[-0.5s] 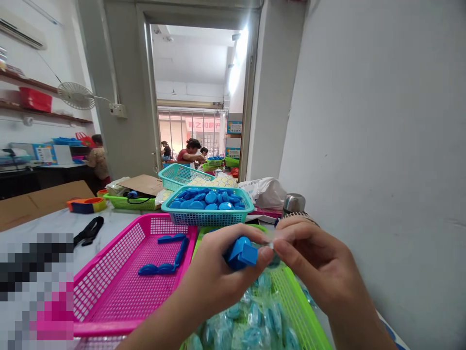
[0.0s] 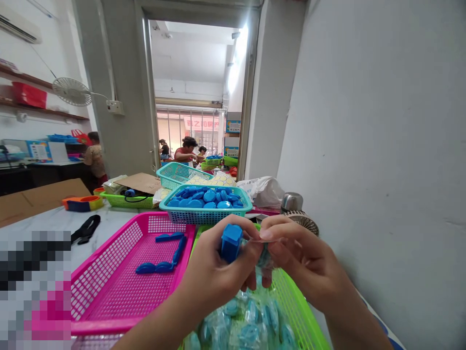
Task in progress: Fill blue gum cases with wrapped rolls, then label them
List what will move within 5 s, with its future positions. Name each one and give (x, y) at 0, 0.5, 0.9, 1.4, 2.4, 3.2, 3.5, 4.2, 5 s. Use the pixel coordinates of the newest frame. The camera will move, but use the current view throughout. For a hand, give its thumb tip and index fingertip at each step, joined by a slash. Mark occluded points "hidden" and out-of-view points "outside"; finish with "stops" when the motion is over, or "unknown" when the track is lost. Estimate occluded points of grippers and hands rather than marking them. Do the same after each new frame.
blue gum case: (231, 243) hidden hidden hidden hidden (250, 248) (256, 264) (269, 244) (265, 236)
wrapped teal gum roll: (263, 255) (259, 244) (250, 244) (244, 242) (246, 240) hidden hidden hidden hidden
left hand: (265, 238)/(256, 244) (207, 214)/(241, 213) (212, 225)/(239, 219) (208, 250)/(225, 244) (255, 244)/(233, 232) (253, 246)/(241, 222) (274, 295)/(258, 228) (276, 268)/(244, 217) (260, 237)/(232, 210)
right hand: (274, 246)/(263, 241) (271, 245)/(269, 241) (252, 251)/(253, 237) (253, 257)/(245, 251) (257, 256)/(250, 236) (266, 254)/(261, 231) (272, 270)/(267, 259) (283, 243)/(276, 241) (273, 252)/(284, 245)

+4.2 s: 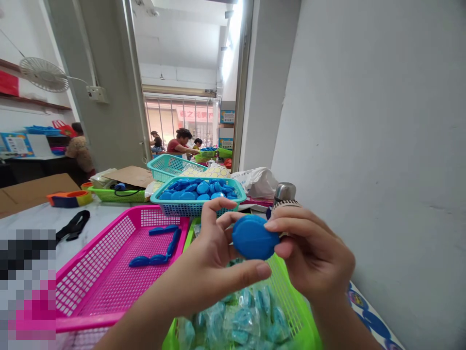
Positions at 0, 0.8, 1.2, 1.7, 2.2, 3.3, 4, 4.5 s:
blue gum case: (255, 237) (254, 228) (256, 224) (245, 229) (227, 185) hidden hidden hidden
blue gum case: (149, 261) (149, 261) (149, 261) (149, 261) hidden (169, 236) (237, 228) (244, 272)
wrapped teal gum roll: hidden hidden hidden hidden hidden (200, 268) (257, 226) (266, 230)
left hand: (266, 258)/(235, 208) (249, 228)/(222, 201) (265, 250)/(261, 217) (251, 229)/(257, 222) (236, 190)/(228, 184) (171, 242)/(170, 232) (260, 234)/(253, 236) (261, 247)/(262, 244)
right hand: (273, 232)/(267, 231) (264, 242)/(275, 235) (272, 230)/(275, 217) (256, 239)/(252, 213) (252, 249)/(260, 258) (203, 269)/(197, 268) (258, 220)/(260, 230) (273, 241)/(272, 234)

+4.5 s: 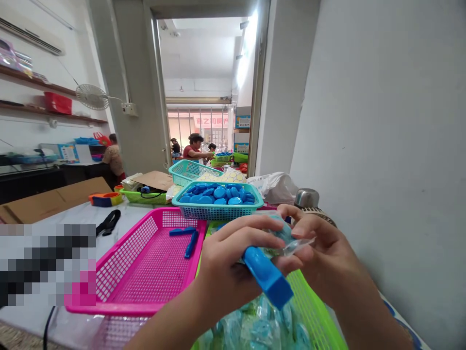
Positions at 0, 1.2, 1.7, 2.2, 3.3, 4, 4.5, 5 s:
blue gum case: (267, 276) (231, 233) (229, 243) (234, 257) (229, 237) (251, 237) (254, 243) (264, 262)
wrapped teal gum roll: (288, 236) (265, 244) (262, 264) (258, 254) (252, 239) (265, 235) hidden hidden
left hand: (283, 254)/(284, 249) (224, 223)/(234, 213) (198, 248)/(228, 236) (212, 268)/(237, 243) (241, 244)/(243, 229) (275, 254)/(248, 231) (258, 241)/(248, 228) (282, 289)/(262, 231)
right hand: (296, 247)/(294, 241) (266, 252)/(269, 246) (274, 275)/(261, 279) (283, 263)/(260, 257) (266, 257)/(248, 245) (277, 254)/(268, 250) (279, 253)/(263, 228) (287, 278)/(282, 266)

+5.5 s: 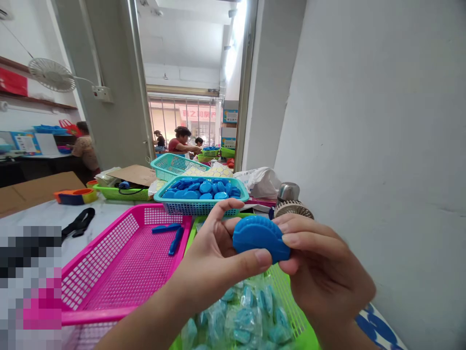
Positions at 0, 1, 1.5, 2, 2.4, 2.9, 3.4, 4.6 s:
blue gum case: (261, 239) (258, 234) (253, 233) (233, 303) hidden hidden hidden hidden
blue gum case: (175, 241) (175, 241) (175, 241) (175, 241) (175, 241) (175, 243) (135, 297) (211, 209)
left hand: (276, 252)/(241, 206) (265, 242)/(256, 216) (248, 232)/(253, 221) (234, 306)/(228, 312) (216, 174)/(212, 171) (184, 241)/(184, 233) (166, 279)/(168, 266) (238, 216)/(231, 205)
right hand: (285, 247)/(288, 242) (264, 243)/(263, 216) (264, 234)/(264, 225) (258, 323)/(259, 308) (259, 342)/(247, 305) (245, 280)/(240, 256) (254, 322)/(227, 291) (247, 219)/(264, 221)

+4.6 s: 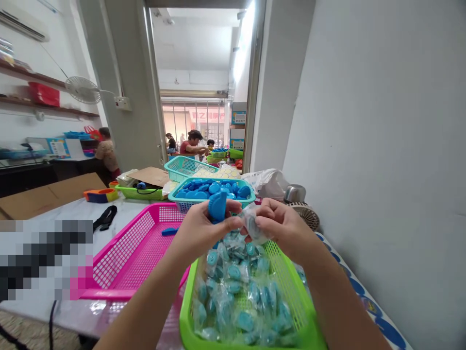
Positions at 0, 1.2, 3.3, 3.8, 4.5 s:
blue gum case: (218, 206) (231, 214) hidden (230, 216) (234, 224)
wrapped teal gum roll: (253, 223) (255, 222) (244, 228) (244, 227) (252, 227)
left hand: (242, 214)/(237, 205) (252, 216)/(248, 223) unknown
right hand: (250, 217)/(266, 220) (262, 215)/(257, 221) (259, 234)/(240, 232) (264, 233)/(244, 229) (258, 239)/(254, 219)

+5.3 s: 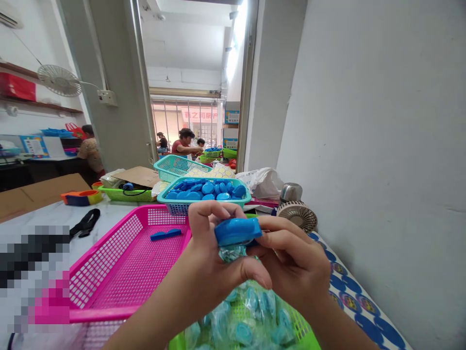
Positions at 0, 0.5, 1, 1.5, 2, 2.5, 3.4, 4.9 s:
blue gum case: (237, 231) (235, 231) (244, 255) (250, 240) (257, 225) (234, 231) hidden hidden
blue gum case: (166, 234) (166, 234) (166, 234) (166, 234) (166, 234) (166, 234) (167, 246) (248, 223)
wrapped teal gum roll: hidden hidden hidden hidden hidden hidden (229, 268) (259, 224)
left hand: (259, 246)/(225, 219) (243, 228)/(226, 212) (264, 318)/(246, 209) (273, 263)/(244, 211) (256, 224)/(255, 217) (242, 234)/(234, 233) (176, 245)/(176, 238) (253, 221)/(251, 226)
right hand: (256, 240)/(252, 247) (259, 245)/(253, 221) (264, 267)/(260, 257) (271, 238)/(267, 238) (266, 229)/(268, 205) (261, 237)/(260, 239) (227, 291)/(220, 261) (264, 217)/(264, 226)

